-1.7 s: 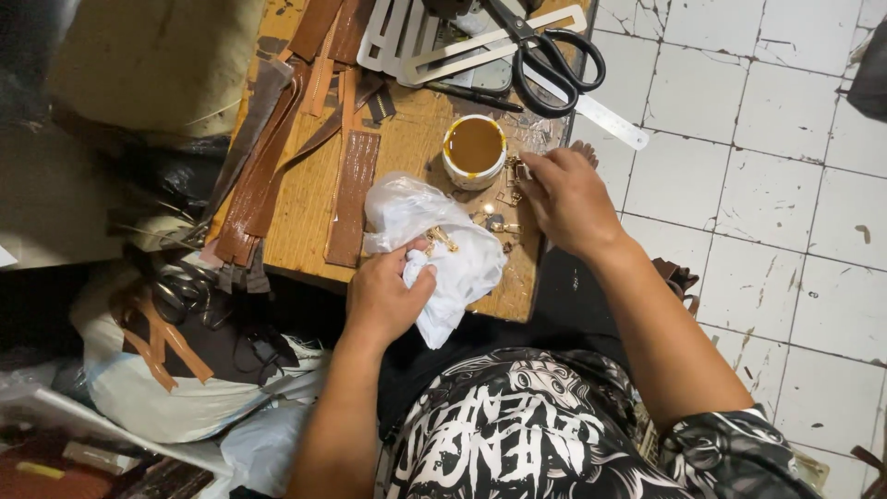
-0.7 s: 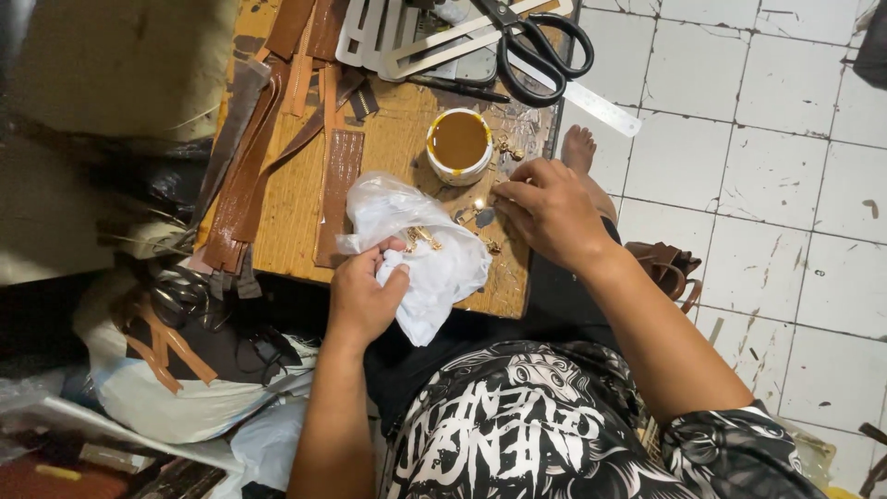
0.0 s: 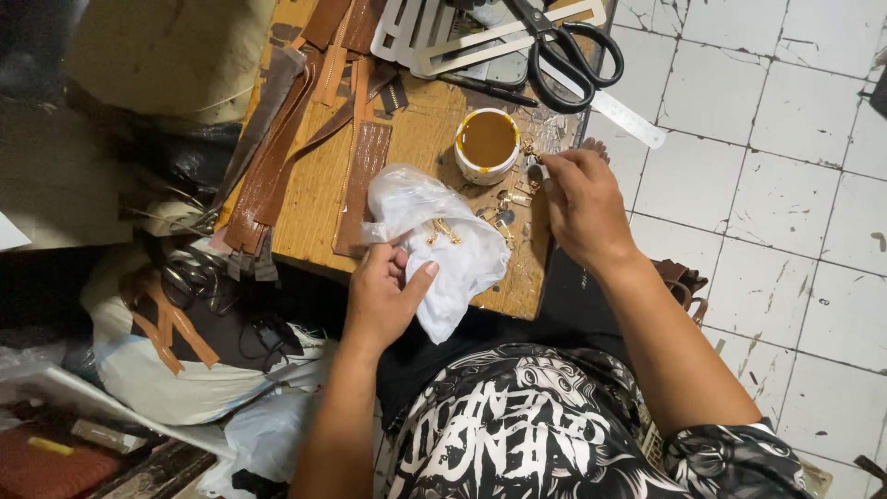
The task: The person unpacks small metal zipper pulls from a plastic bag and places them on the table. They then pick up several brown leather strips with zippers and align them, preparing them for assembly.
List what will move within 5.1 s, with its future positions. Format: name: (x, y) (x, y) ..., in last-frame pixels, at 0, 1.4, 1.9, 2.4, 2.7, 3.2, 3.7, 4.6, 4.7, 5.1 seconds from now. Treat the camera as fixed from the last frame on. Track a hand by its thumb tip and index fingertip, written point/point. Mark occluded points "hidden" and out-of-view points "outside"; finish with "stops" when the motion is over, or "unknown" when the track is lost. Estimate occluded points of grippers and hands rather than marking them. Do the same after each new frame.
small translucent white plastic bag: (437, 247) (383, 245) (398, 254) (404, 251) (400, 255) (394, 254) (398, 252) (369, 242) (375, 237) (393, 250)
bunch of small gold zipper pulls: (510, 201) (510, 201) (507, 211) (494, 227) (476, 224) hidden hidden hidden hidden (433, 200)
left hand: (428, 267)/(405, 256) (399, 318)/(387, 267) (403, 306)/(382, 266) (404, 300)/(385, 265) (404, 304)/(382, 268) (393, 300)/(372, 264) (382, 280)/(365, 247) (347, 245)/(331, 204) (348, 240)/(331, 199) (367, 262)/(339, 210)
right hand: (549, 182)/(542, 165) (403, 288)/(407, 286) (521, 198)/(533, 143) (483, 264)/(493, 210) (473, 240)/(479, 216) (486, 220)/(494, 228) (486, 190)/(493, 199) (376, 202)/(377, 201) (382, 192)/(383, 193) (429, 165)/(428, 166)

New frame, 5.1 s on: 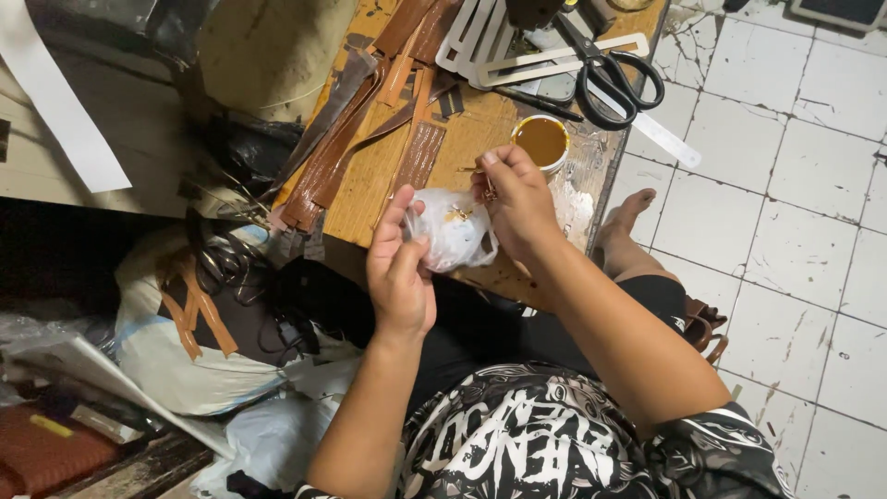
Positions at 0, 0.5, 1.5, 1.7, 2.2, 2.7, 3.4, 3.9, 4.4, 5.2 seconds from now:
small translucent white plastic bag: (449, 229) (410, 223) (430, 232) (432, 230) (426, 259) (311, 369) (327, 337) (403, 378) hidden hidden
left hand: (425, 237)/(403, 188) (411, 237)/(380, 183) (402, 254)/(372, 195) (418, 254)/(390, 194) (399, 275)/(379, 210) (261, 388)/(255, 360) (315, 357)/(309, 343) (394, 369)/(398, 370) (412, 381)/(402, 386) (435, 164)/(417, 124)
right hand: (488, 156)/(485, 159) (413, 215)/(414, 212) (503, 216)/(505, 211) (444, 233)/(443, 213) (513, 227)/(492, 206) (542, 251)/(517, 243) (525, 267)/(510, 260) (529, 254)/(513, 244) (530, 243)/(523, 232) (526, 259)/(516, 237)

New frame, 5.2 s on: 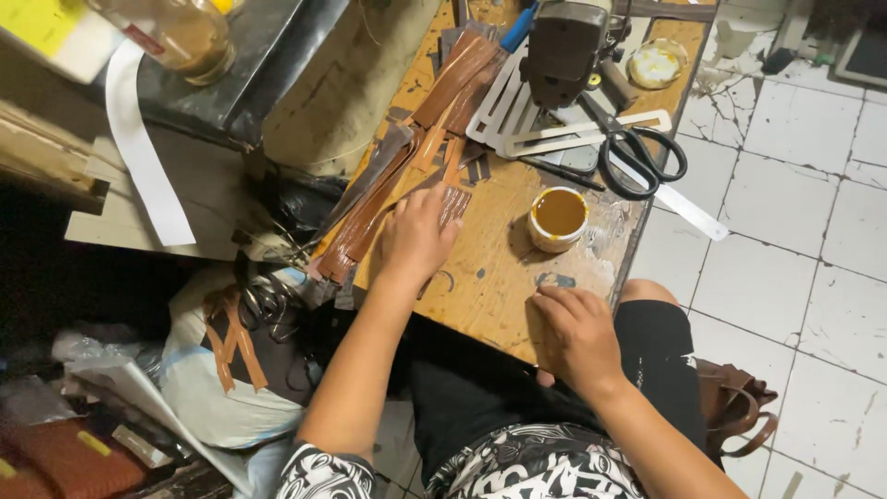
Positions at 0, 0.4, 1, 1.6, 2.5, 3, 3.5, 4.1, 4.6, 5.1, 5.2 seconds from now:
single small metal zipper pull: hidden hidden hidden hidden hidden (534, 352) (504, 360) (497, 360) (506, 363) hidden hidden
brown textured leather strip with zipper: (452, 83) (452, 83) (460, 72) (478, 371) (456, 347) (469, 356) (490, 374) (489, 374) (489, 374) (466, 374) (453, 360)
left hand: (459, 226)/(444, 189) (451, 107)/(432, 102) (425, 72)/(427, 74) (474, 375)/(478, 361) (459, 337)/(458, 321) (474, 350)/(475, 337) (499, 366)/(498, 351) (495, 365)/(495, 354) (491, 362)/(497, 353) (457, 350)/(467, 342) (441, 332)/(453, 324)
right hand: (542, 320)/(533, 299) (541, 319)/(535, 294) (546, 319)/(541, 296) (490, 382)/(487, 368) (516, 395)/(503, 381) (532, 367)/(532, 351) (513, 372)/(509, 361) (502, 369)/(494, 353) (512, 365)/(509, 356) (510, 376)/(495, 372) (498, 387)/(481, 384)

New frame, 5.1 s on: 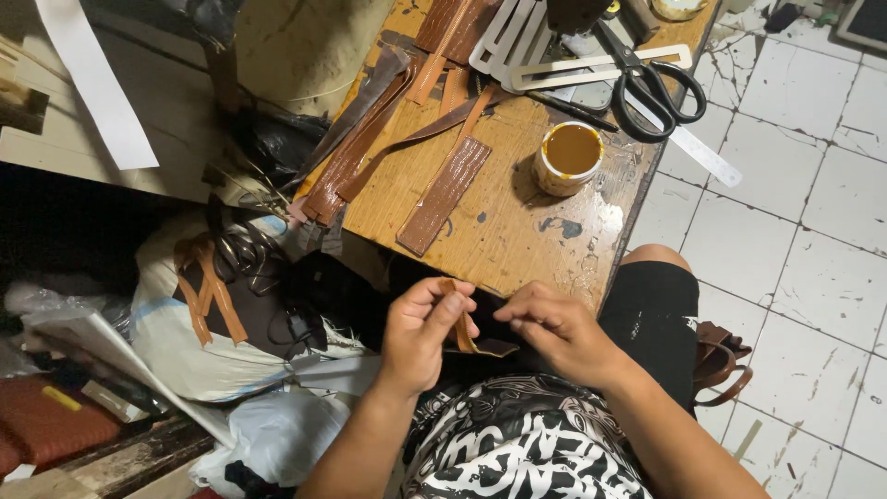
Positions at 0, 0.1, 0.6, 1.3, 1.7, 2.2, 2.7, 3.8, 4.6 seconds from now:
brown textured leather strip with zipper: (463, 322) (450, 307) (481, 246) (451, 233) stops
left hand: (458, 294)/(467, 287) (442, 273)/(454, 266) (477, 222)/(478, 203) (497, 323)/(496, 298) (419, 346)/(419, 335) (398, 382)/(399, 386) (435, 382)/(438, 384) (417, 420)/(417, 425) (390, 317)/(376, 301)
right hand: (513, 321)/(498, 317) (502, 332)/(482, 329) (488, 281)/(488, 268) (489, 325)/(481, 310) (449, 351)/(436, 338) (495, 312)/(498, 288) (521, 300)/(541, 287) (523, 285)/(528, 264) (543, 207)/(589, 150)

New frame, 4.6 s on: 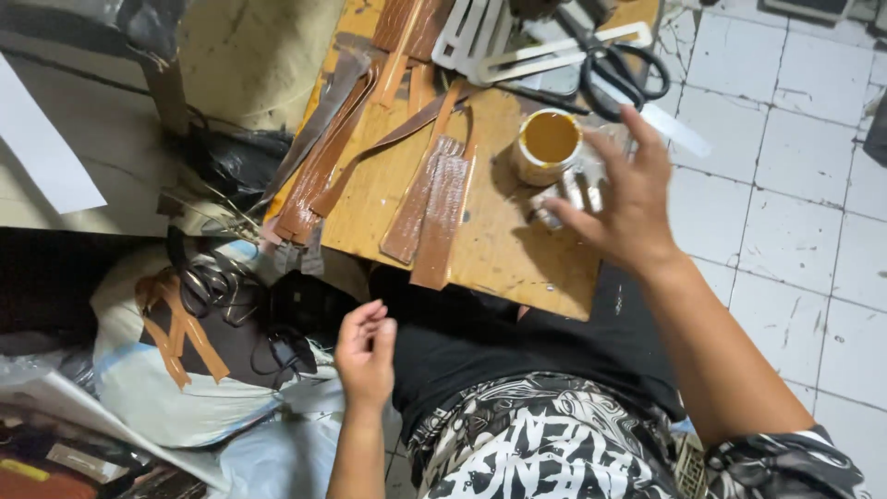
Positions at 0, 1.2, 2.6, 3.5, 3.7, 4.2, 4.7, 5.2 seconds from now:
brown textured leather strip with zipper: (441, 219) (456, 213) (516, 292) (534, 300) (529, 309) (517, 315) stops
left hand: (390, 322)/(374, 306) (435, 264)/(423, 251) (535, 253)/(535, 240) (535, 296)/(554, 263) (533, 309)/(552, 264) (518, 321)/(539, 265) stops
right hand: (546, 195)/(591, 132) (561, 212)/(583, 166) (551, 252)/(591, 175) (580, 251)/(650, 178) (581, 259)/(642, 184) (584, 296)/(600, 236) (585, 295)/(601, 238) (584, 291)/(595, 241)

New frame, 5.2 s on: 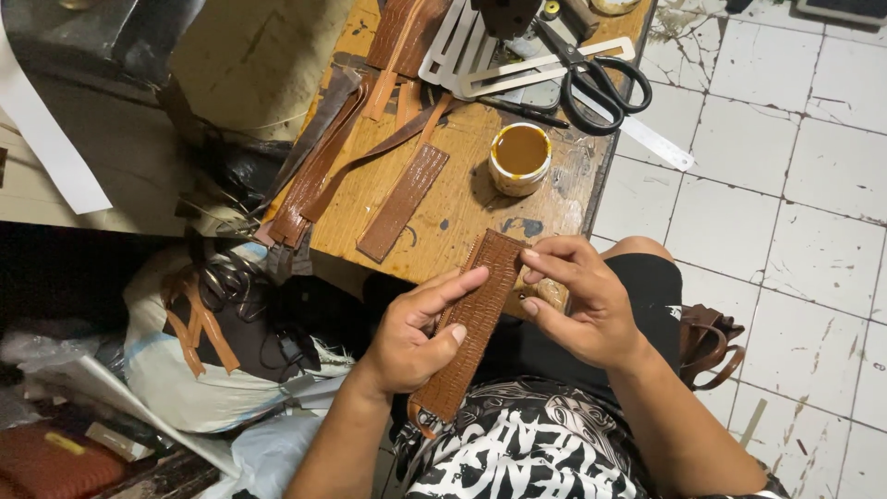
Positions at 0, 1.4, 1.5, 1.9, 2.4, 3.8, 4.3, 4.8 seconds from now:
brown textured leather strip with zipper: (468, 324) (464, 303) (461, 301) (454, 285) (448, 279) (409, 235) (414, 248) (444, 279)
left hand: (464, 332)/(482, 275) (460, 325)/(473, 247) (459, 321)/(470, 243) (452, 299)/(456, 228) (446, 285)/(444, 221) (434, 308)/(412, 246) (429, 326)/(411, 253) (421, 358)/(438, 286)
right hand: (523, 300)/(527, 252) (493, 353)/(479, 328) (495, 351)/(481, 324) (488, 368)/(465, 351) (480, 364)/(463, 346) (498, 220)/(522, 163) (509, 214)/(530, 164) (514, 290)/(512, 206)

